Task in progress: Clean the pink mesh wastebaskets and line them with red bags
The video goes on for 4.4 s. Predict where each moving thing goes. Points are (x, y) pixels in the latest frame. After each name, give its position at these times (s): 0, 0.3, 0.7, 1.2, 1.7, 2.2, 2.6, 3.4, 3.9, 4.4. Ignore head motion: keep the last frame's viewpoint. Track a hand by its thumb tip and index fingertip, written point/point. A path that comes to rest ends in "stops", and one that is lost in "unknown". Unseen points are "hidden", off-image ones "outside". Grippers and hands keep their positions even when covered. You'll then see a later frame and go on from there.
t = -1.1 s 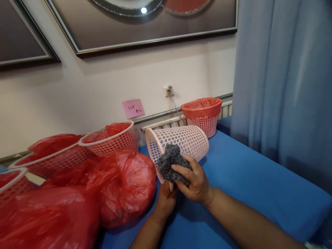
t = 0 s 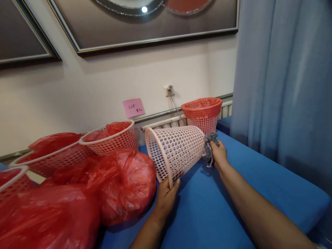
gray cleaning cloth: (210, 148) (174, 164) (205, 145) (190, 149) (177, 168) (210, 147) (174, 169) (192, 145) (189, 153) (178, 165)
left hand: (181, 178)/(182, 170) (184, 183)/(186, 181) (182, 181)/(188, 174) (174, 175)/(175, 169) unknown
right hand: (210, 139)/(211, 137) (181, 174)/(178, 159) (205, 143)/(206, 138) (196, 154)/(195, 145) (182, 175)/(178, 162) (210, 140)/(211, 138) (178, 180)/(173, 167) (194, 154)/(191, 147) (193, 157)/(191, 152) (180, 180)/(171, 174)

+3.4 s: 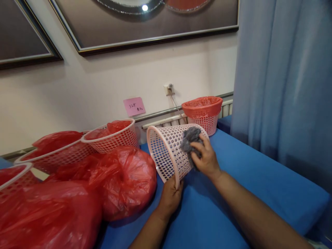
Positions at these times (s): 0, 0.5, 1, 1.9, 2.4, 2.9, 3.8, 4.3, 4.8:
gray cleaning cloth: (192, 142) (189, 150) (177, 163) (200, 145) (179, 161) (210, 145) (185, 154) (204, 146) (175, 169)
left hand: (184, 182)/(188, 174) (175, 174)/(178, 169) (184, 181)/(186, 179) (178, 176)/(180, 169) unknown
right hand: (194, 152)/(190, 145) (193, 154)/(191, 150) (179, 177)/(170, 171) (202, 146)/(201, 140) (183, 174)/(177, 166) (210, 138)/(212, 134) (191, 159)/(188, 151) (205, 144)/(205, 139) (180, 185)/(172, 180)

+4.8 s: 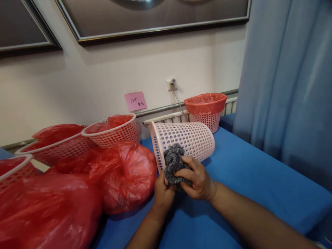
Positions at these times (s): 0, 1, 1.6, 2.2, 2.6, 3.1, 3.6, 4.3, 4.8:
gray cleaning cloth: (176, 165) (186, 150) (174, 164) (185, 151) (210, 146) (177, 160) (191, 146) (195, 145) (204, 143)
right hand: (181, 182)/(173, 176) (194, 157)/(188, 145) (181, 181)/(171, 169) (191, 158)/(187, 145) (210, 139)/(211, 131) (186, 174)/(174, 165) (197, 151)/(194, 140) (200, 148)/(197, 138) (209, 141)/(208, 133)

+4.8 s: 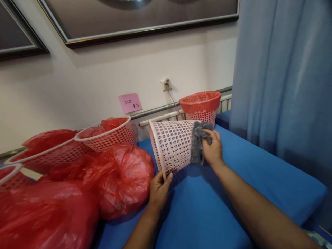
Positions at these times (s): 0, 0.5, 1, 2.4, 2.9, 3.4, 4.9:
gray cleaning cloth: (200, 142) (172, 163) (199, 144) (191, 145) (177, 160) (206, 141) (208, 143)
left hand: (173, 173)/(174, 167) (176, 176)/(176, 171) (179, 177)/(179, 166) (173, 174)/(173, 167) (181, 179)/(181, 172) (179, 180)/(180, 168) (183, 180)/(184, 173)
right hand: (204, 140)/(203, 132) (180, 178)/(169, 168) (201, 142)/(201, 134) (197, 148)/(193, 140) (185, 169)/(176, 158) (207, 134)/(209, 130) (208, 137)/(207, 130)

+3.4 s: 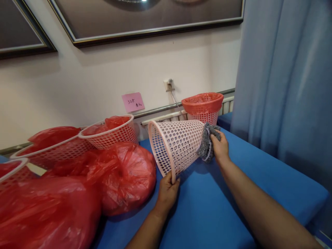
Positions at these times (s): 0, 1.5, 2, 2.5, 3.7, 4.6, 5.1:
empty pink mesh wastebasket: (176, 145) (176, 145) (179, 144) (183, 144) (177, 144) (181, 145) (179, 145)
gray cleaning cloth: (207, 141) (210, 143) (199, 140) (181, 156) (210, 142) (179, 159) (190, 147)
left hand: (180, 179)/(182, 167) (184, 179)/(186, 173) (181, 173)/(183, 167) (184, 177)/(184, 170) (180, 176)/(182, 167) (181, 177)/(183, 167) (182, 178)/(186, 170)
right hand: (209, 135)/(211, 130) (210, 138)/(209, 130) (203, 144)/(199, 134) (187, 172)/(175, 162) (210, 138)/(209, 131) (186, 170)/(176, 159) (196, 153)/(191, 141)

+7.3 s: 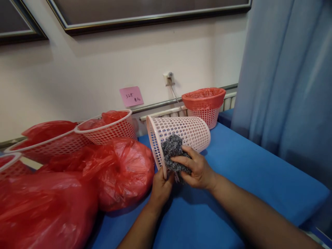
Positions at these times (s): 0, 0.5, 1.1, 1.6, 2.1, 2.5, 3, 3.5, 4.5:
gray cleaning cloth: (175, 154) (185, 146) (187, 146) (209, 139) (183, 146) (190, 142) (204, 141) (179, 149) (197, 141)
right hand: (183, 169)/(172, 158) (190, 156)/(185, 142) (193, 153)/(189, 139) (208, 136)/(209, 128) (191, 155)/(185, 141) (195, 150)/(191, 137) (205, 139)/(205, 130) (189, 159)/(183, 147) (199, 145)/(196, 134)

